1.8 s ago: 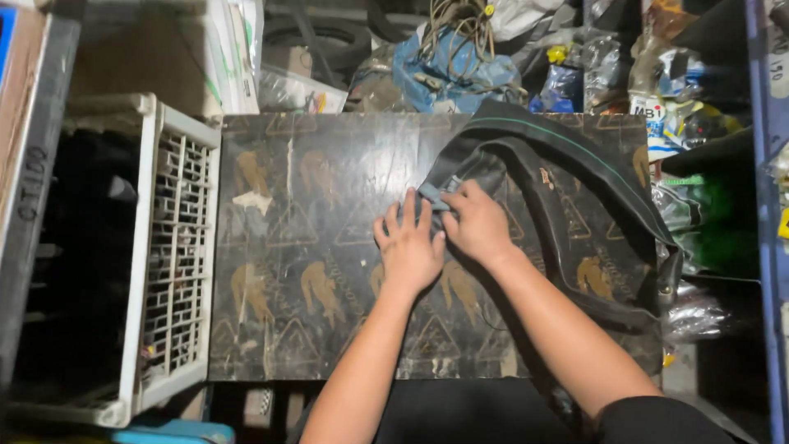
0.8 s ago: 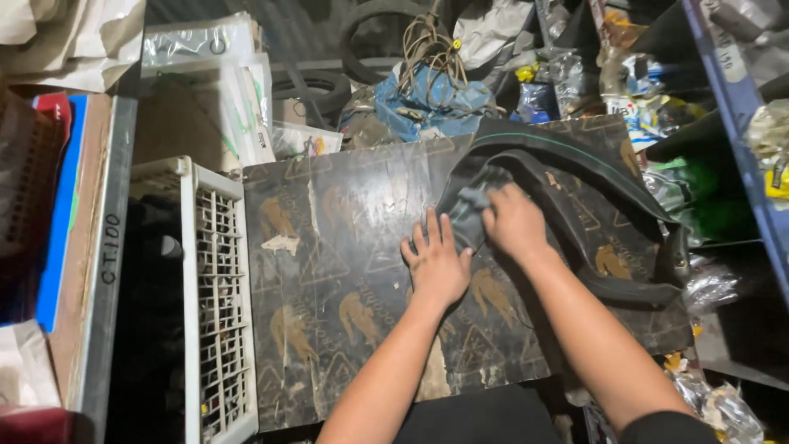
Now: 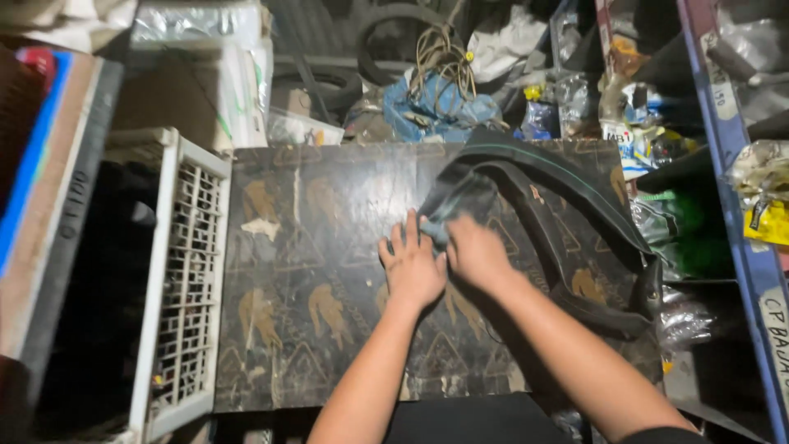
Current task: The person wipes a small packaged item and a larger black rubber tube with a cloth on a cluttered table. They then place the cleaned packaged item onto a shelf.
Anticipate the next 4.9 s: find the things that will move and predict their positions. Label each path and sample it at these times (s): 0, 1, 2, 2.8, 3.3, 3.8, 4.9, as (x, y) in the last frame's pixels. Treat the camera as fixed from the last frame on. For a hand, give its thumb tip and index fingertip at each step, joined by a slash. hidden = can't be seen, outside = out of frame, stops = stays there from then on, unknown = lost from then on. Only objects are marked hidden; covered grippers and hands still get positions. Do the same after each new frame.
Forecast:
blue-grey cloth: (436, 232) (446, 235) (448, 240) (443, 232) (439, 229) (420, 234) (412, 244)
left hand: (445, 257)/(421, 220) (444, 253)/(421, 218) (446, 261)/(421, 224) (450, 254)/(430, 218) (434, 266)/(404, 228) (425, 272)/(399, 234) (426, 272)/(396, 237)
right hand: (456, 238)/(457, 229) (458, 238)/(459, 220) (461, 244)/(462, 224) (458, 239)/(460, 223) (457, 233)/(459, 217) (434, 241)/(433, 222) (429, 254)/(425, 233)

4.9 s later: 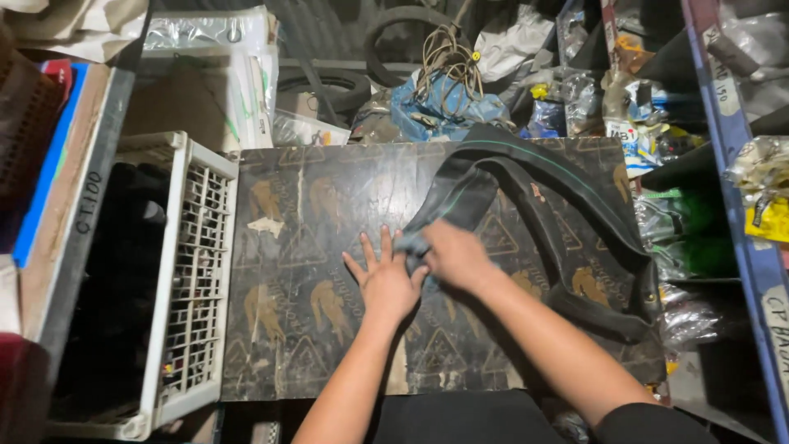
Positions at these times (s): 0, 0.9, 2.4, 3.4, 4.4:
black rubber inner tube with green stripe: (496, 146) (503, 146) (484, 169) (467, 172) (464, 167)
blue-grey cloth: (413, 245) (469, 221) (445, 217) (430, 269) (422, 265)
left hand: (425, 273)/(397, 238) (453, 271)/(444, 222) (407, 266)/(407, 249) (409, 277)/(416, 254) (415, 279)/(407, 271)
right hand: (429, 256)/(426, 234) (470, 217)/(476, 205) (450, 212)/(454, 197) (442, 270)/(439, 248) (428, 269)/(423, 256)

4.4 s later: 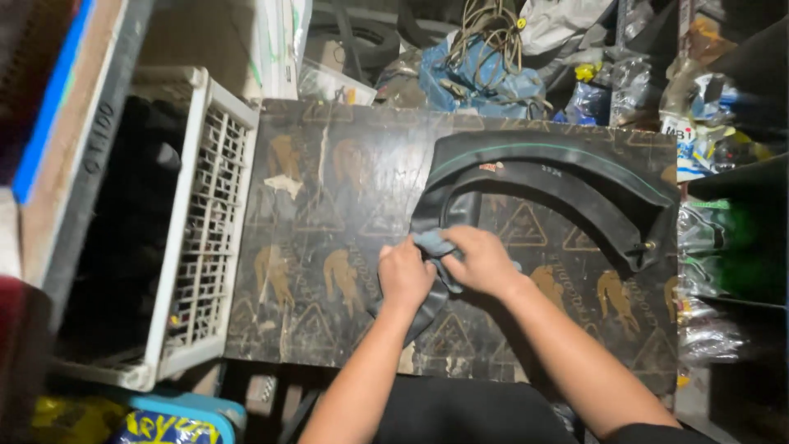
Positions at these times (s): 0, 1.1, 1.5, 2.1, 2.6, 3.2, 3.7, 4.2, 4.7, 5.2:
black rubber inner tube with green stripe: (496, 150) (517, 149) (526, 157) (528, 159) (519, 168) (518, 173) (522, 176) (519, 174) stops
blue-grey cloth: (436, 249) (496, 216) (514, 230) (538, 251) (545, 220) (555, 252) (560, 247) (584, 246) (587, 240) (585, 252)
left hand: (427, 261)/(420, 252) (437, 253)/(440, 238) (462, 254)/(445, 218) (461, 239)/(461, 234) (473, 281)/(462, 255) (483, 273)/(482, 238) (480, 280)/(480, 239) (489, 280)/(481, 238) (489, 281)/(480, 238) (481, 285)/(478, 241)
right hand: (443, 254)/(439, 239) (512, 221)/(508, 206) (530, 229)/(526, 220) (535, 256)/(543, 245) (550, 214)/(563, 212) (518, 230)/(519, 210) (516, 235)/(518, 216) (542, 229)/(545, 208) (538, 233)/(530, 203) (552, 233)/(560, 222)

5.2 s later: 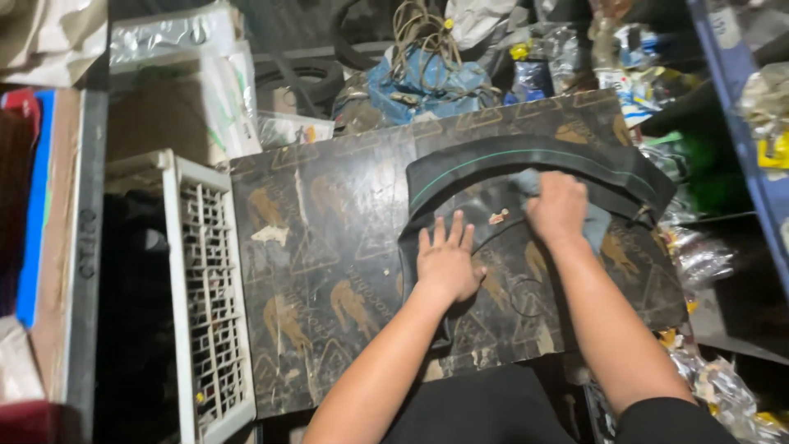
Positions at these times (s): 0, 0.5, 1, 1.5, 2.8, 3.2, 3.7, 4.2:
black rubber inner tube with green stripe: (478, 158) (491, 156) (486, 159) (483, 149) (505, 153) (503, 152) (509, 147) (508, 146)
blue-grey cloth: (570, 210) (572, 208) (561, 212) (523, 220) (545, 221) (538, 236) (531, 234) (531, 225)
left hand: (482, 271)/(466, 230) (492, 262)/(473, 226) (494, 266)/(474, 226) (489, 279)/(458, 243) (511, 313)/(475, 267) (493, 313)/(471, 268) stops
right hand: (534, 201)/(537, 188) (533, 204)/(529, 184) (513, 202)/(513, 184) (472, 216)/(468, 199) (502, 222)/(491, 204) (500, 232)/(494, 214) (491, 235)/(485, 218) (488, 238)/(478, 218)

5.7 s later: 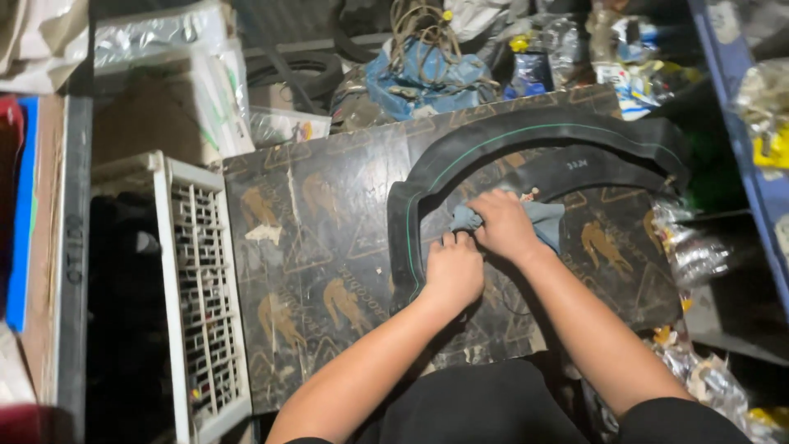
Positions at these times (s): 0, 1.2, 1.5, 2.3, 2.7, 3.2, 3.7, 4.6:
black rubber inner tube with green stripe: (481, 143) (489, 140) (471, 142) (492, 141) (525, 153) (529, 159) (512, 190) (519, 179)
blue-grey cloth: (530, 222) (576, 199) (526, 177) (535, 172) (558, 186) (509, 187) (560, 178) (593, 176)
left hand: (474, 257)/(467, 245) (495, 258)/(484, 244) (487, 262)/(476, 250) (492, 251)/(489, 233) (499, 234)/(518, 193) (481, 240)/(482, 216) (482, 251)/(481, 223) (471, 245)/(471, 228)
right hand: (482, 225)/(470, 207) (536, 205)/(526, 182) (493, 186)/(476, 163) (494, 180)/(476, 172) (554, 198)/(534, 177) (496, 190)/(484, 166) (522, 183)/(519, 162) (532, 154)/(538, 152)

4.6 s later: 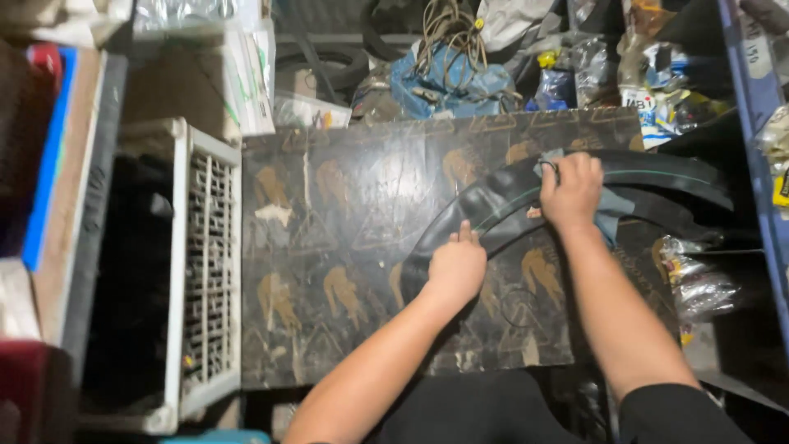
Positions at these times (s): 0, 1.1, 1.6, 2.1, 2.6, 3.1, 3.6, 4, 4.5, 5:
black rubber inner tube with green stripe: (524, 195) (517, 198) (475, 205) (447, 183) (459, 191) (445, 195) (440, 198) (446, 195) (445, 197) (401, 225)
blue-grey cloth: (597, 202) (538, 228) (546, 228) (496, 214) (540, 187) (533, 210) (512, 203) (553, 184) (531, 192) (496, 183)
left hand: (468, 252)/(470, 237) (477, 232)/(467, 201) (452, 253)/(432, 214) (426, 250)/(421, 214) (430, 250)/(425, 208) (433, 255)/(424, 211) (429, 252)/(424, 209) (430, 253)/(422, 210) (434, 260)/(419, 218) (494, 233)/(483, 180)
right hand: (540, 172)/(547, 171) (472, 203)/(473, 193) (496, 188)/(501, 177) (438, 201)/(439, 194) (509, 175)/(512, 165) (479, 204)/(485, 196) (480, 182)/(491, 170) (552, 178)/(561, 166) (529, 174)/(536, 167) (491, 191)/(493, 177)

